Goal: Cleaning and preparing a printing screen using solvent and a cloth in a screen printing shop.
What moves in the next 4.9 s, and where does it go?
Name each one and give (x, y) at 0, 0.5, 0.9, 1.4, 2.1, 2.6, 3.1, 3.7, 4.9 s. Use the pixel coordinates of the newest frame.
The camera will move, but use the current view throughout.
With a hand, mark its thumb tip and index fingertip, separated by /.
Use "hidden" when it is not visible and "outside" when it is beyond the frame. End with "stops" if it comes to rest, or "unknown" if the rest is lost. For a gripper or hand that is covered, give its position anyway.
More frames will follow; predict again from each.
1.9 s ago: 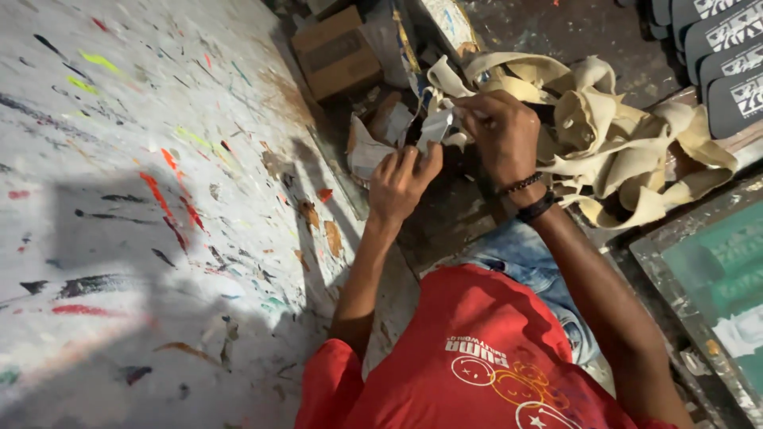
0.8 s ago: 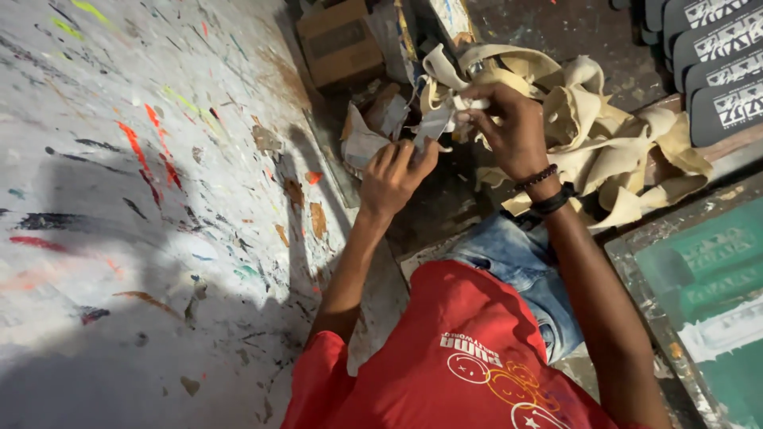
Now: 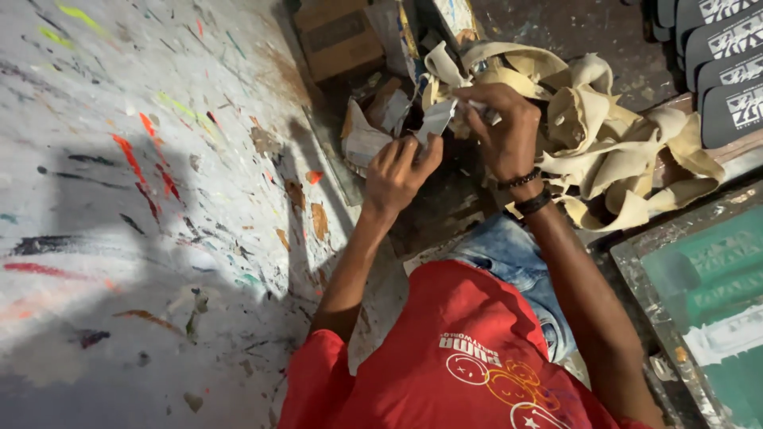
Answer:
small ink-coated scraper card: (435, 122) (434, 121) (437, 120) (446, 117) (454, 123) (426, 115) (422, 139) (442, 145) (438, 137)
small crumpled white rag: (470, 112) (467, 118) (466, 118) (480, 110) (495, 106) (494, 110) (486, 123) (469, 129) (462, 138)
left hand: (425, 147)/(436, 134) (423, 142)/(434, 131) (429, 145)/(439, 130) (434, 147)/(442, 133) (459, 160)/(453, 133) (419, 132)/(387, 101) (408, 132)/(405, 125) (419, 134)/(428, 124) (427, 125)/(425, 116)
right hand: (470, 108)/(464, 88) (462, 120)/(453, 98) (461, 118)/(454, 98) (479, 102)/(476, 86) (490, 107)/(486, 99) (500, 106)/(499, 93) (501, 116)/(493, 98) (472, 125)/(482, 109) (471, 151)/(467, 129)

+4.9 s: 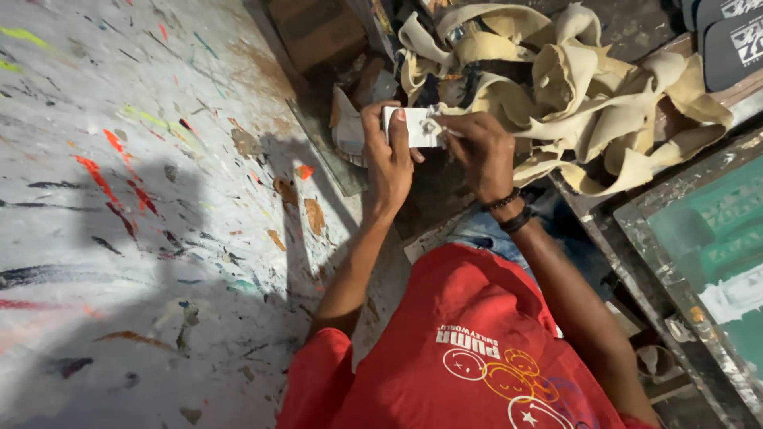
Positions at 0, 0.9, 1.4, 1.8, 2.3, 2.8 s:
small ink-coated scraper card: (414, 126) (425, 119) (433, 125) (434, 124) (433, 117) (441, 120)
small crumpled white rag: (439, 124) (465, 103) (482, 106) (466, 111) (463, 105) (466, 112)
left hand: (400, 116)/(398, 107) (410, 108)/(408, 100) (412, 111)/(417, 105) (418, 110)/(421, 104) (418, 105)/(418, 99) (427, 110)/(427, 100)
right hand: (450, 136)/(442, 114) (476, 106)/(472, 86) (502, 101)/(489, 91) (479, 104)/(484, 92) (467, 122)/(472, 98) (478, 130)/(480, 111)

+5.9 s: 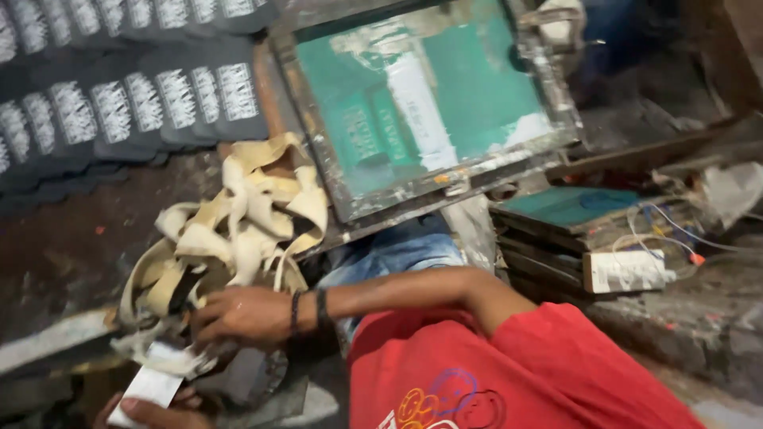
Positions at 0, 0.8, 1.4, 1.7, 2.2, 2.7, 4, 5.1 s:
small ink-coated scraper card: (149, 391) (177, 343) (182, 331) (185, 331) (185, 328) (186, 323) (271, 214) (361, 171)
small crumpled white rag: (173, 356) (204, 304) (203, 302) (216, 306) (211, 305) (199, 294) (302, 191) (382, 151)
left hand: (123, 404)/(122, 395) (163, 355)/(159, 345) (168, 342)/(165, 333) (166, 343)/(163, 332) (167, 340)/(164, 329) (168, 334)/(165, 324) (255, 208)/(250, 199) (349, 162)/(343, 153)
right hand: (226, 346)/(198, 346) (217, 297)/(194, 288) (234, 298)/(198, 296) (241, 300)/(209, 306) (228, 303)/(203, 307) (219, 295)/(196, 295) (313, 212)/(305, 193) (390, 160)/(383, 138)

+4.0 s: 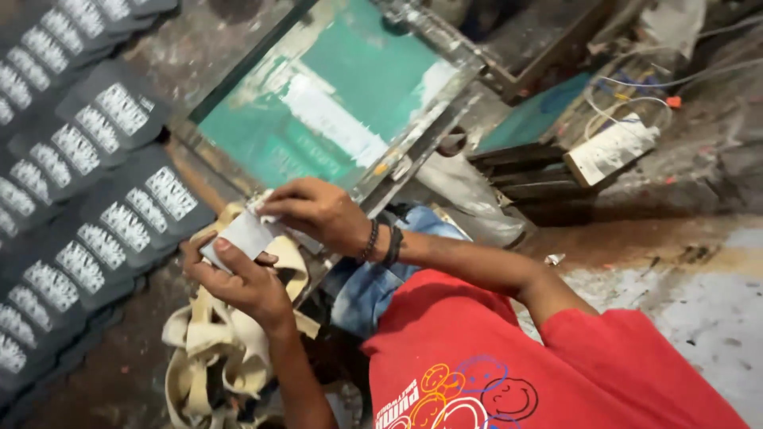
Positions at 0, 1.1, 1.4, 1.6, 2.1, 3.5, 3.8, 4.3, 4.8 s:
small ink-coated scraper card: (238, 240) (314, 165) (297, 148) (322, 148) (354, 115) (389, 106) (376, 102) stops
small crumpled white rag: (261, 206) (328, 137) (343, 151) (357, 138) (378, 91) (409, 79) (398, 97) stops
left hand: (218, 239)/(212, 231) (298, 160)/(291, 152) (275, 143)/(269, 136) (303, 138)/(298, 130) (338, 107)/(330, 99) (371, 93)/(366, 87) (358, 90)/(354, 83) (363, 89)/(357, 82) (356, 86)/(352, 80)
right hand: (281, 223)/(264, 207) (340, 143)/(324, 123) (357, 149)/(342, 134) (372, 144)/(348, 140) (386, 114)/(377, 87) (418, 92)/(409, 67) (403, 117)/(401, 81) (408, 102)/(407, 80) (406, 105)/(404, 85)

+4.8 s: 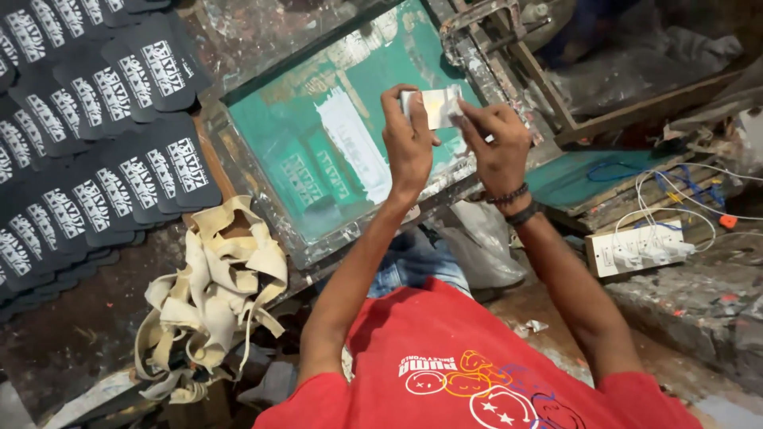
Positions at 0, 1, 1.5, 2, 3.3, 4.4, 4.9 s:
small ink-coated scraper card: (433, 108) (428, 115) (437, 127) (432, 117) (408, 117) (439, 104) (442, 92)
small crumpled white rag: (457, 112) (457, 139) (457, 128) (452, 102) (428, 101) (460, 129) (494, 108)
left hand: (416, 96)/(412, 90) (411, 102)/(408, 99) (425, 113)/(426, 106) (422, 105)/(419, 96) (392, 108)/(389, 101) (419, 101)/(413, 89) (425, 85)/(423, 73)
right hand: (462, 120)/(463, 100) (462, 146)/(462, 131) (460, 132)/(461, 119) (458, 118)/(459, 104) (434, 111)/(433, 95) (413, 147)/(424, 152) (504, 118)/(508, 106)

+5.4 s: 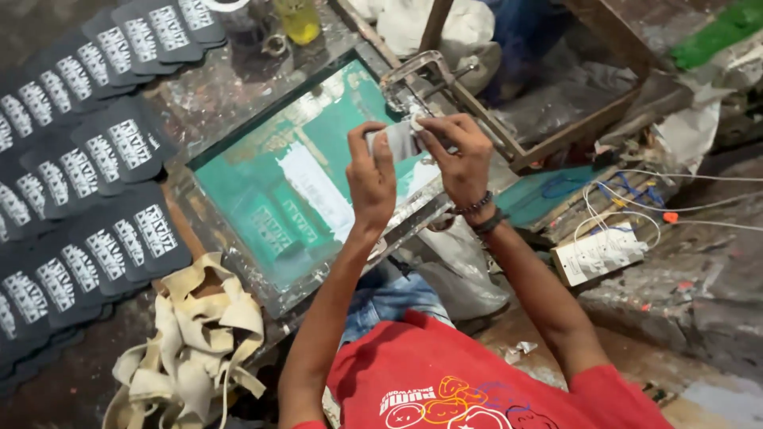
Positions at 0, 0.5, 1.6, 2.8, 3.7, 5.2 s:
small ink-coated scraper card: (393, 142) (382, 146) (378, 156) (368, 171) (359, 157) (361, 149)
small crumpled white rag: (416, 124) (404, 137) (393, 138) (384, 159) (379, 164) hidden
left hand: (380, 135)/(376, 126) (370, 140)/(365, 134) (369, 149)/(364, 142) (365, 167)/(356, 156) (354, 154)/(344, 145) (347, 147)/(338, 139)
right hand: (423, 136)/(422, 123) (411, 149)/(410, 136) (400, 147)/(396, 134) (389, 163)/(386, 152) (386, 170)/(383, 159) (377, 186)/(377, 176)

